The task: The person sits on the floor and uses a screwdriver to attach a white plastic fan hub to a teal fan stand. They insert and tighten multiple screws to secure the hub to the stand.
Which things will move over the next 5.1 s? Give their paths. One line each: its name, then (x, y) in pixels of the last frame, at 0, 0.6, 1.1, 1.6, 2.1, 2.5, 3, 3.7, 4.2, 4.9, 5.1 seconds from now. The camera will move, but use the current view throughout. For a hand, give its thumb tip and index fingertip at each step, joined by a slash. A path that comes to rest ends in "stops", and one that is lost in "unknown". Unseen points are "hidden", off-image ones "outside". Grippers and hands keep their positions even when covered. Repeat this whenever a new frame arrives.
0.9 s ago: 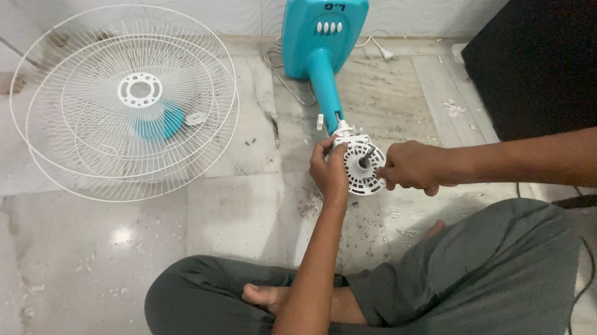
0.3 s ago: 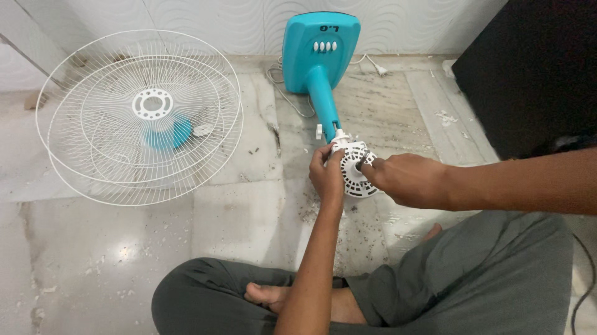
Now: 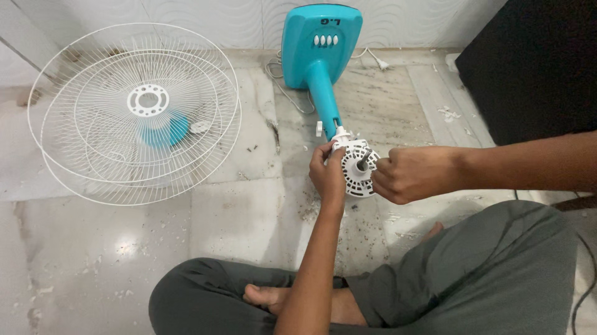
screwdriver with yellow handle: hidden hidden hidden hidden hidden hidden hidden hidden (387, 184) (386, 173) (385, 170)
left hand: (339, 147)/(335, 141) (338, 149)/(334, 143) (338, 151)/(335, 146) (338, 151)/(335, 145) (338, 150)/(335, 145) (339, 149)/(336, 144) (338, 149)/(335, 143) (336, 149)/(332, 144) (335, 151)/(330, 143) (335, 161)/(326, 146) (332, 162)/(326, 148)
right hand: (397, 181)/(406, 171) (377, 184)/(395, 186) (377, 181)/(391, 190) (394, 189)/(400, 184) (391, 187)/(398, 182) (394, 178)/(392, 173) (391, 190)/(391, 191) (374, 183)/(382, 184) (378, 184)/(385, 190) (365, 164)/(355, 155) (364, 167)/(358, 156)

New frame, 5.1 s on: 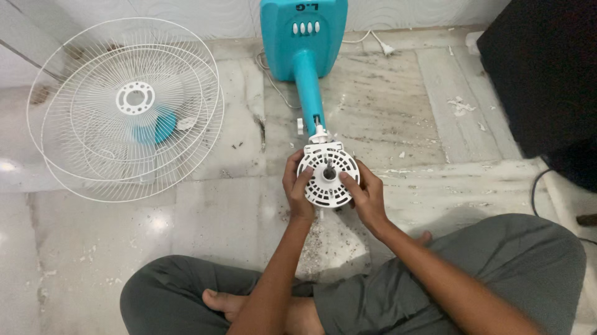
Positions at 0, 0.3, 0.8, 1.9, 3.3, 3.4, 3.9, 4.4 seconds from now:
screwdriver with yellow handle: (368, 178) (367, 172) (372, 171) (370, 174) (380, 175) (379, 176) (382, 176) (387, 175)
white plastic fan hub: (328, 176) (333, 178) (337, 178) (337, 179) (341, 174) stops
left hand: (309, 168)/(307, 151) (313, 173)/(311, 153) (316, 170)/(314, 146) (318, 173)/(314, 154) (230, 155)/(223, 145) (229, 154)/(224, 145) (234, 154)/(230, 157) (240, 169)/(240, 166)
right hand: (344, 174)/(343, 160) (350, 174)/(351, 157) (355, 175)/(356, 154) (354, 175)/(355, 156) (394, 157)/(364, 163) (394, 156)/(365, 163) (398, 156)/(367, 162) (398, 156)/(370, 164)

